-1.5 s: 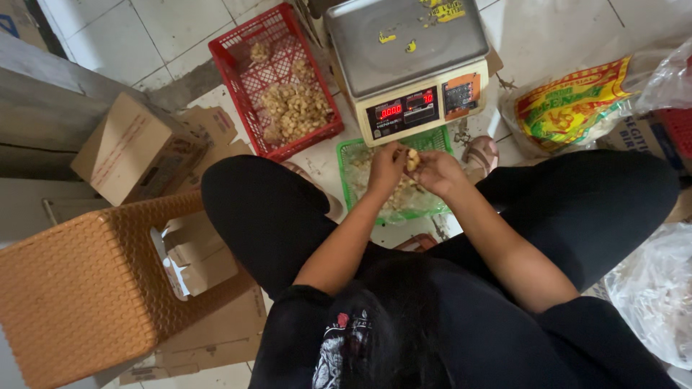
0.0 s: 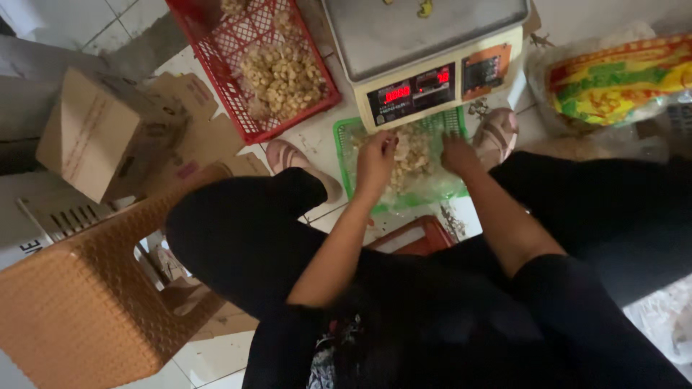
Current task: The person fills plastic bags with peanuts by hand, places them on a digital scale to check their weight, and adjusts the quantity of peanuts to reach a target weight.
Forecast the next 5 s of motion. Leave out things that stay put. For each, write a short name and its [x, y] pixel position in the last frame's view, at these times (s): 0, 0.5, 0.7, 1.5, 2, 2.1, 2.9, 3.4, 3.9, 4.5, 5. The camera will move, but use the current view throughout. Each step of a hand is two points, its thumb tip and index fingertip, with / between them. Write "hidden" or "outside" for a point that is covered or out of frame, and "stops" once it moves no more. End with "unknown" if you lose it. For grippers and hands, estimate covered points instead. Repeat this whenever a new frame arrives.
small clear plastic bag of peanuts: [404, 158] [402, 144] [402, 138] [411, 144] [407, 115] [407, 75] [409, 22] [409, 22] [409, 22] [411, 89] [413, 129]
left hand: [396, 140]/[393, 138] [392, 131]/[393, 130] [394, 131]/[395, 130] [405, 121]/[406, 120] [389, 118]/[388, 110] [388, 118]/[384, 107] [393, 134]/[394, 129] [393, 145]/[393, 140] [393, 141]/[391, 136] [417, 141]/[400, 116] [419, 141]/[425, 140]
right hand: [444, 151]/[442, 132] [431, 126]/[432, 125] [421, 121]/[422, 114] [412, 139]/[411, 125] [412, 96]/[416, 90] [418, 58]/[421, 53] [440, 169]/[439, 163] [453, 160]/[456, 158] [419, 143]/[426, 139] [423, 77]/[419, 76] [445, 142]/[441, 123]

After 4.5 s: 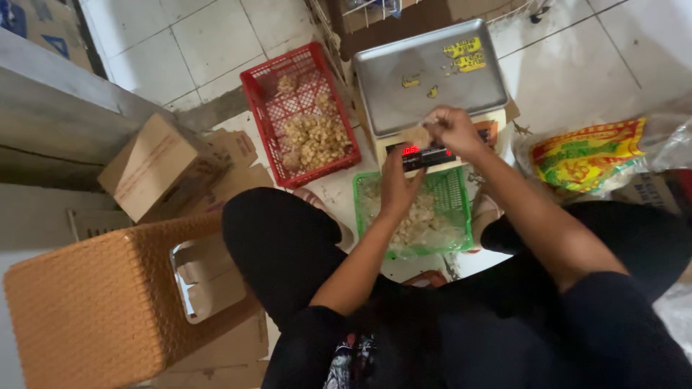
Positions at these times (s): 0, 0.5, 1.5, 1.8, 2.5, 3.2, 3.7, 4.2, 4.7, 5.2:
small clear plastic bag of peanuts: [416, 138] [418, 167] [426, 183] [424, 182] [424, 191] [415, 201] [421, 181] [421, 175] [467, 161] [424, 177]
left hand: [421, 170]/[408, 149] [423, 176]/[428, 177] [431, 189]/[428, 191] [432, 188]/[431, 188] [432, 194]/[428, 195] [419, 199]/[418, 196] [426, 186]/[419, 185] [413, 176]/[409, 172] [441, 163]/[445, 155] [420, 168]/[423, 158]
right hand: [426, 125]/[423, 125] [442, 158]/[439, 143] [468, 150]/[465, 137] [461, 144]/[458, 139] [436, 169]/[431, 165] [432, 192]/[428, 188] [438, 158]/[442, 175] [444, 161]/[443, 158] [454, 168]/[447, 152] [435, 165]/[433, 164]

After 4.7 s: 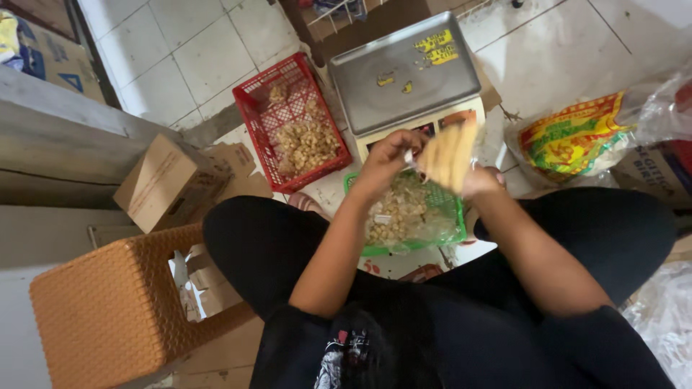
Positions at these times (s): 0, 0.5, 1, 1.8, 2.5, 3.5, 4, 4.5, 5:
small clear plastic bag of peanuts: [447, 157] [406, 173] [399, 175] [398, 180] [400, 180] [401, 173] stops
left hand: [414, 159]/[416, 150] [397, 165]/[399, 155] [400, 167]/[398, 165] [401, 172]/[398, 171] [401, 174]/[401, 170] [403, 176]/[402, 166] [403, 170]/[406, 157] [398, 169]/[404, 160] [398, 169]/[400, 166]
right hand: [430, 163]/[423, 148] [414, 162]/[413, 161] [403, 173]/[408, 168] [410, 175]/[411, 173] [408, 173]/[406, 167] [412, 171]/[412, 165] [414, 164]/[416, 158] [411, 168]/[412, 165] [411, 171]/[405, 164]

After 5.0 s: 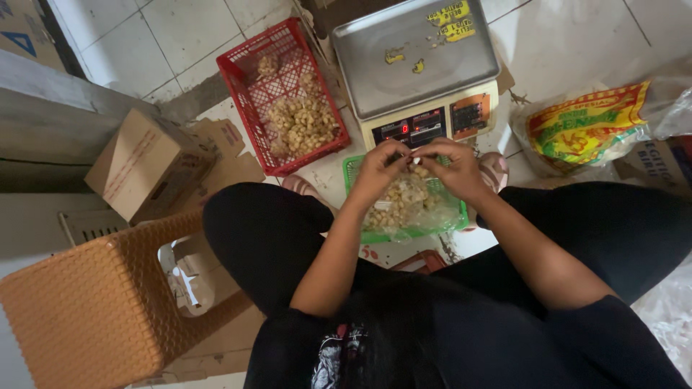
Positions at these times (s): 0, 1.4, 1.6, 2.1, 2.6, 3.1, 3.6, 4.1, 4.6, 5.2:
small clear plastic bag of peanuts: [417, 169] [415, 161] [413, 169] [411, 179] [325, 140] [319, 140] stops
small clear plastic bag: hidden hidden hidden hidden hidden [433, 202] [413, 195] [387, 170] [388, 168] [396, 174]
left hand: [408, 160]/[410, 157] [408, 164]/[409, 159] [412, 158]/[409, 138] [419, 173]/[414, 173] [316, 128]/[316, 135] [316, 146]/[313, 141] [410, 214]/[406, 180] [381, 179]/[383, 180] [379, 179]/[381, 178] [390, 168]/[390, 168]
right hand: [423, 162]/[416, 155] [414, 165]/[416, 157] [414, 169]/[415, 161] [425, 146]/[423, 150] [428, 230]/[424, 219] [443, 192]/[440, 190] [423, 189]/[417, 187] [434, 169]/[429, 154] [404, 179]/[398, 162] [405, 171]/[404, 169]

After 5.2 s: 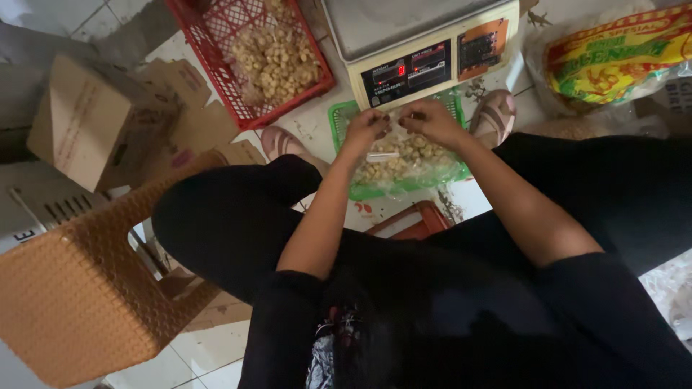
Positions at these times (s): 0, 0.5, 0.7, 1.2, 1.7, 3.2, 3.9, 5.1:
small clear plastic bag: [394, 126] [394, 132] [398, 139] [408, 133] [405, 142] [401, 131] [375, 122] [393, 114]
left hand: [386, 118]/[386, 118] [389, 136]/[385, 135] [391, 140]/[386, 141] [387, 139]/[382, 134] [403, 141]/[398, 132] [391, 124]/[393, 126] [365, 116]/[363, 117] [378, 105]/[377, 103]
right hand: [404, 124]/[403, 121] [443, 166]/[445, 160] [444, 145]/[446, 146] [437, 127]/[433, 125] [417, 137]/[411, 128] [404, 123]/[408, 119] [416, 168]/[400, 141] [438, 103]/[434, 115]

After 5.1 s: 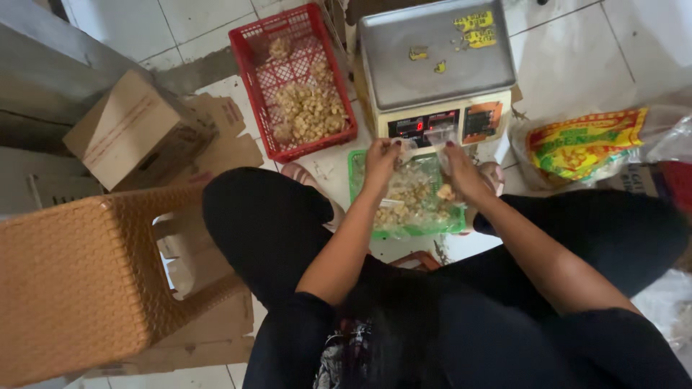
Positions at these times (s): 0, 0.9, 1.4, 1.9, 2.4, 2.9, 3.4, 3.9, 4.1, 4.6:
small clear plastic bag: [409, 153] [429, 150] [428, 157] [432, 152] [431, 155] [428, 162] [432, 154] [428, 150] [432, 148] [429, 155]
handful of peanuts: [446, 192] [454, 167] [441, 164] [447, 158] [448, 164] [439, 161] [445, 150] [430, 156] stops
left hand: [397, 144]/[396, 143] [434, 155]/[435, 145] [428, 151]/[427, 144] [426, 152]/[430, 142] [425, 152]/[429, 143] [426, 153]/[430, 141] [430, 155]/[432, 138] [434, 154]/[430, 145] [429, 150]/[424, 140] [437, 165]/[434, 147]
right hand: [448, 147]/[443, 158] [436, 146]/[431, 148] [430, 166]/[431, 146] [439, 156]/[445, 141] [443, 149]/[444, 149] [442, 151]/[433, 143] [449, 144]/[434, 135] [443, 150]/[437, 135] [452, 155]/[451, 145] [449, 151]/[445, 146]

